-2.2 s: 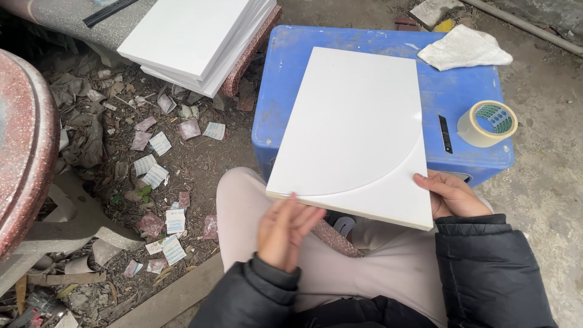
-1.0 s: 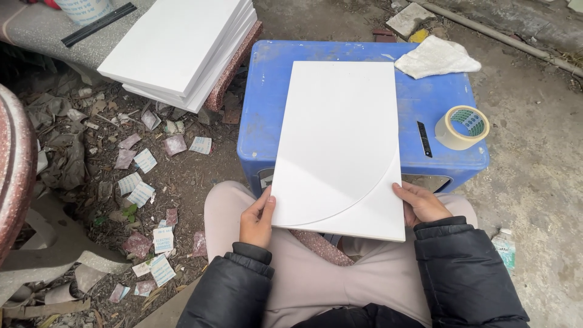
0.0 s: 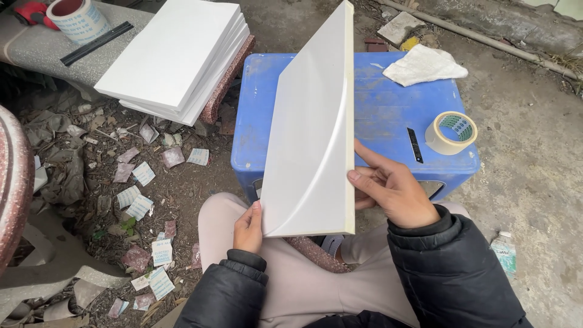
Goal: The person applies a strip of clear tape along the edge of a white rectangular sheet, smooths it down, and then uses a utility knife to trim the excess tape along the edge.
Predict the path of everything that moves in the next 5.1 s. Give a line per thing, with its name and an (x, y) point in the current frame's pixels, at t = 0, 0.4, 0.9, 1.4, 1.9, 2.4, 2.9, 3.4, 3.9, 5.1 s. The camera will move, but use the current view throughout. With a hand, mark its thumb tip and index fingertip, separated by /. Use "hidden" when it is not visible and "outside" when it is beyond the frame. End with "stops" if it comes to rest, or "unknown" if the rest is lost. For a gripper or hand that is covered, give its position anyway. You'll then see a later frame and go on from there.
white panel with curved groove: (312, 137) (301, 132) (320, 142) (336, 153) (371, 141) (388, 126) (341, 157) (336, 159) (335, 159) (342, 145)
left hand: (259, 198)/(262, 199) (259, 198)/(260, 201) (260, 206)/(267, 201) (271, 206)/(275, 197) (358, 210)/(344, 175) (413, 219)/(394, 174) (289, 205)/(284, 198) (278, 207)/(276, 203) (278, 205)/(276, 204) (290, 223)/(275, 173)
right hand: (350, 176)/(350, 141) (326, 169)/(330, 132) (374, 159)/(371, 145) (384, 177)/(387, 182) (406, 185)/(393, 184) (407, 191)/(396, 186) (391, 187)/(390, 188) (386, 185)/(393, 185) (390, 184)/(391, 186) (466, 149)/(407, 147)

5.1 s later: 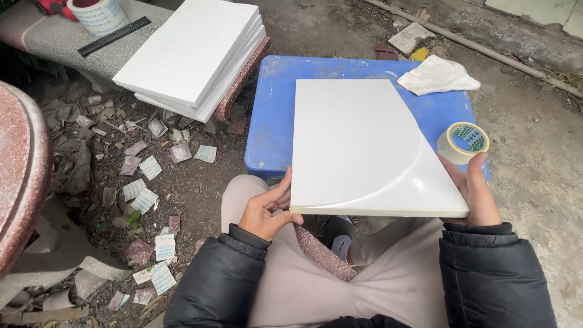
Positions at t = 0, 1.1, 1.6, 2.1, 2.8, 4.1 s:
white panel with curved groove: (360, 146) (339, 147) (338, 147) (329, 155) (338, 140) (338, 140)
roll of cream-colored tape: (464, 143) (464, 143) (461, 141) (387, 137) (343, 170) (333, 182)
left hand: (303, 219)/(290, 170) (258, 209)/(266, 187) (265, 204)/(262, 200) (263, 189)/(260, 196) (353, 196)/(318, 157) (320, 194)/(308, 179)
right hand: (485, 154)/(422, 151) (398, 190)/(404, 204) (462, 162)/(460, 153) (396, 146)/(396, 142) (352, 195)/(348, 188) (336, 206)/(335, 197)

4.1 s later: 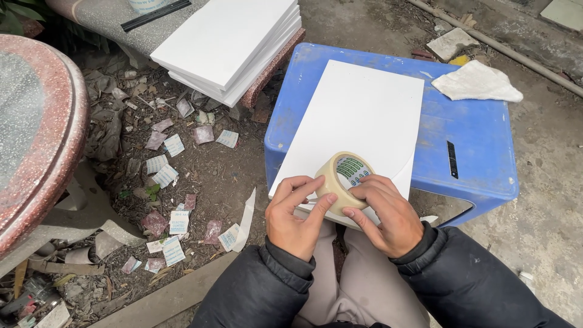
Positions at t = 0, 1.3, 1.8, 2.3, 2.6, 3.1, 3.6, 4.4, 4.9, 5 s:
roll of cream-colored tape: (346, 183) (372, 209) (388, 190) (405, 193) (412, 193) (420, 193) (421, 194) stops
left hand: (332, 194)/(321, 177) (310, 182)/(301, 183) (223, 180)/(214, 184) (253, 190)/(234, 189) (257, 196)/(239, 194) (269, 196)/(250, 178) (262, 192)/(262, 193) (269, 197)/(261, 184) stops
right hand: (346, 208)/(347, 199) (352, 198)/(371, 203) (363, 199)/(389, 198) (380, 204)/(414, 215) (389, 203)/(422, 216) (390, 204)/(426, 216) (393, 206)/(425, 215) (390, 209)/(426, 214) (396, 212)/(425, 210) (394, 211)/(430, 218)

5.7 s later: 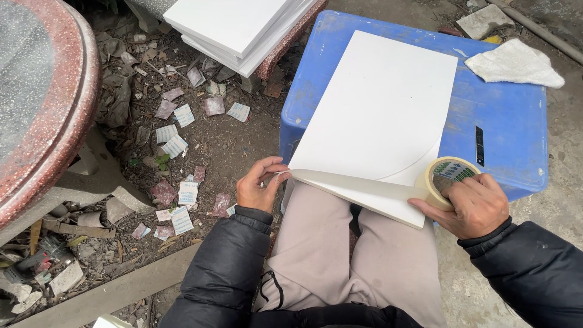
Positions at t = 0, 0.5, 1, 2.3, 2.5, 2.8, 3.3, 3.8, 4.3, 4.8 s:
left hand: (285, 174)/(280, 160) (286, 173)/(280, 160) (289, 175)/(283, 159) (287, 176)/(282, 154) (288, 177)/(282, 153) (287, 174)/(277, 149) (286, 174)/(274, 148) (290, 177)/(281, 153) (302, 177)/(307, 153) (304, 176)/(321, 156)

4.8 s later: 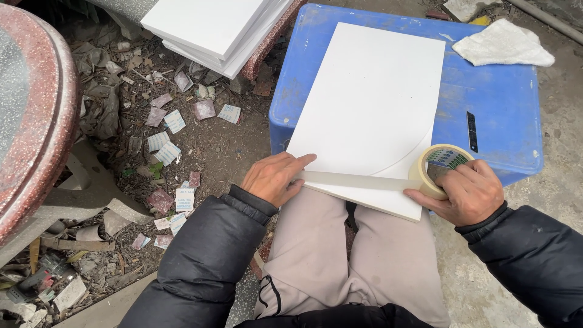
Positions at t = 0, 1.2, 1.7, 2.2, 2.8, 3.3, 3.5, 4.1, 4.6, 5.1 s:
roll of cream-colored tape: (442, 171) (438, 162) (438, 161) (436, 164) (443, 159) (444, 156) (458, 152) (451, 151) (469, 142) (469, 132)
left hand: (297, 177)/(312, 156) (314, 182)/(330, 158) (333, 183)/(349, 160) (352, 181)/(370, 158) (350, 181)/(368, 157) (352, 178)/(370, 156) (351, 178)/(369, 156) (349, 179)/(366, 156) (344, 175)/(365, 151) (351, 174)/(369, 147)
right hand: (407, 188)/(452, 197) (403, 177)/(446, 186) (406, 177)/(433, 178) (415, 186)/(432, 179) (421, 178)/(447, 179) (415, 174)/(444, 178) (426, 165)/(455, 168) (438, 172)/(460, 167) (437, 164)/(477, 165) (441, 155)/(480, 154)

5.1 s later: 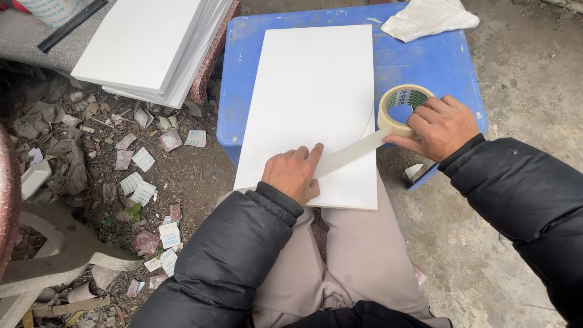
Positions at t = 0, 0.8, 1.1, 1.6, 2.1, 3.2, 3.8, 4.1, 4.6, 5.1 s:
roll of cream-colored tape: (406, 111) (405, 107) (406, 107) (403, 104) (401, 102) (400, 99) (401, 82) stops
left hand: (307, 177)/(317, 147) (323, 174)/(331, 142) (328, 170)/(334, 139) (333, 167)/(337, 137) (337, 162)/(340, 133) (345, 154)/(343, 128) (346, 154)/(342, 128) (351, 153)/(343, 125) (357, 146)/(349, 124) (358, 138)/(347, 124)
right hand: (387, 140)/(421, 130) (385, 130)/(412, 127) (383, 133)/(410, 131) (382, 127)/(408, 125) (382, 127)/(409, 123) (394, 127)/(406, 120) (387, 108)/(403, 102) (385, 109)/(404, 102) (385, 110)/(404, 104) (380, 109)/(401, 106)

